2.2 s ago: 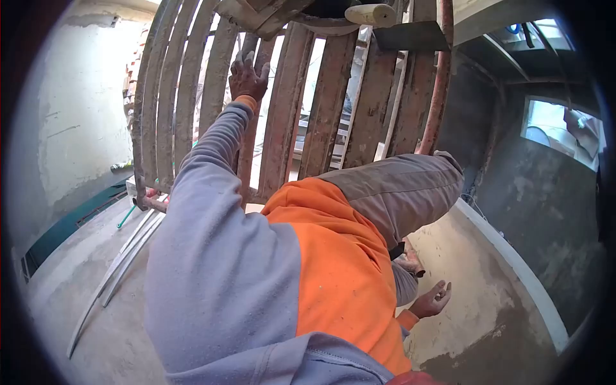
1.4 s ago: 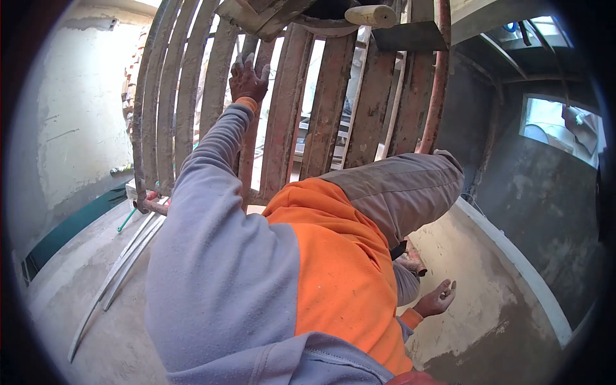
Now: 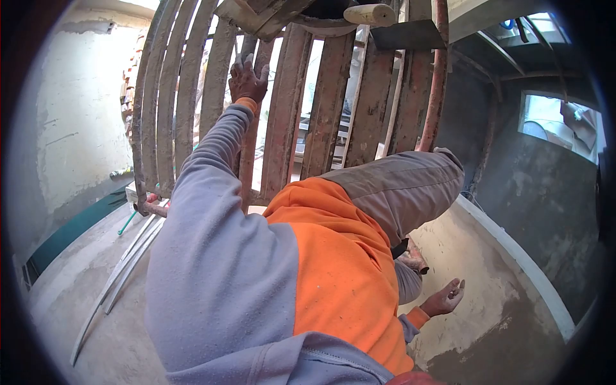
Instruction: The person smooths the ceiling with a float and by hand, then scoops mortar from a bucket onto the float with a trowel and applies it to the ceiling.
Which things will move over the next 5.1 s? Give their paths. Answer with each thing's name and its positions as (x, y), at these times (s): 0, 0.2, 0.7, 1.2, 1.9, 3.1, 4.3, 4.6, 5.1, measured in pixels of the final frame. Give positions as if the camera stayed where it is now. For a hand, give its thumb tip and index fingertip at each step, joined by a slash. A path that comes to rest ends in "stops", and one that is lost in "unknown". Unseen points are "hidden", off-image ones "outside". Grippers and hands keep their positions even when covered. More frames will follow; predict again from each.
right hand: (459, 280)/(462, 282) (460, 280)/(464, 282) (463, 280)/(467, 283) (466, 282)/(468, 285) (466, 285)/(466, 288) (469, 287)/(472, 289) stops

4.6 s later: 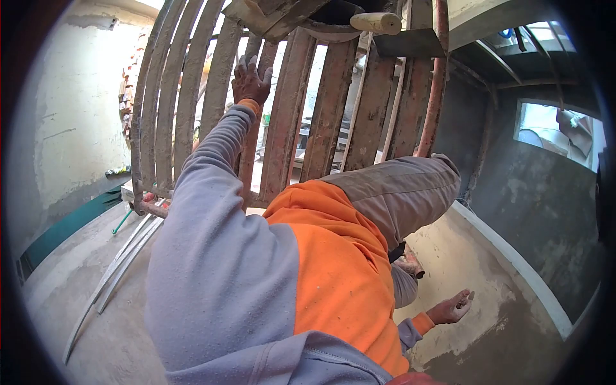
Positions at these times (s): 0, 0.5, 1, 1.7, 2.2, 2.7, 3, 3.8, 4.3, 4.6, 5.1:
right hand: (469, 290)/(471, 292) (471, 291)/(473, 294) (471, 292)/(470, 295) (470, 293)/(470, 294) (469, 292)/(467, 294) (468, 291)/(470, 293) (469, 291)/(466, 293) (468, 292)/(458, 299) (468, 292)/(461, 295) (466, 292)/(464, 293) (466, 292)/(456, 296)

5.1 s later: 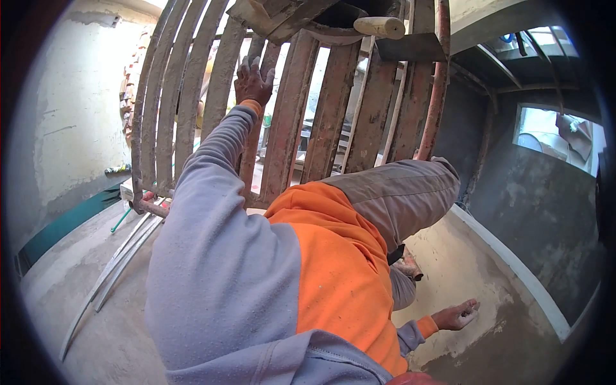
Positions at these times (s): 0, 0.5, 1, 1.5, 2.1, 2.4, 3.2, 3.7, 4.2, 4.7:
right hand: (477, 300)/(466, 305) (477, 301)/(479, 302) (476, 301)/(477, 302) (476, 303)/(478, 304) (476, 302)/(476, 304) (475, 301)/(479, 305) (476, 300)/(480, 302) (477, 297)/(480, 298) (476, 297)/(480, 298) (475, 297)/(470, 299)

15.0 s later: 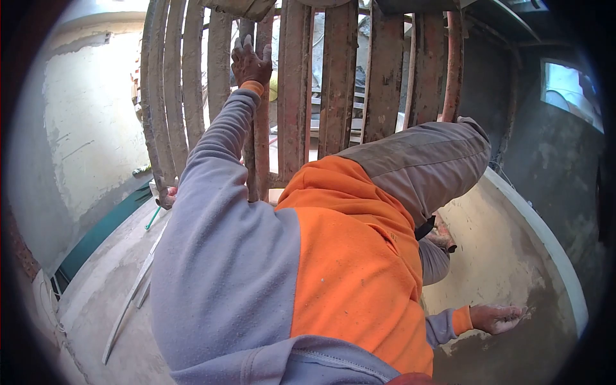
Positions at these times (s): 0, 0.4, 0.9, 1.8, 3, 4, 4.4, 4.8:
left hand: (270, 46)/(247, 36) (271, 46)/(248, 36) (271, 47)/(249, 36) (271, 46)/(249, 36) (260, 48)/(243, 38) (260, 48)/(253, 40) (416, 28)/outside (494, 53)/(495, 21)
right hand: (520, 311)/(521, 306) (520, 310)/(519, 304) (521, 310)/(518, 303) (519, 314)/(519, 307) (548, 267)/(549, 256) (513, 288)/(513, 284) (505, 322)/(507, 322) outside

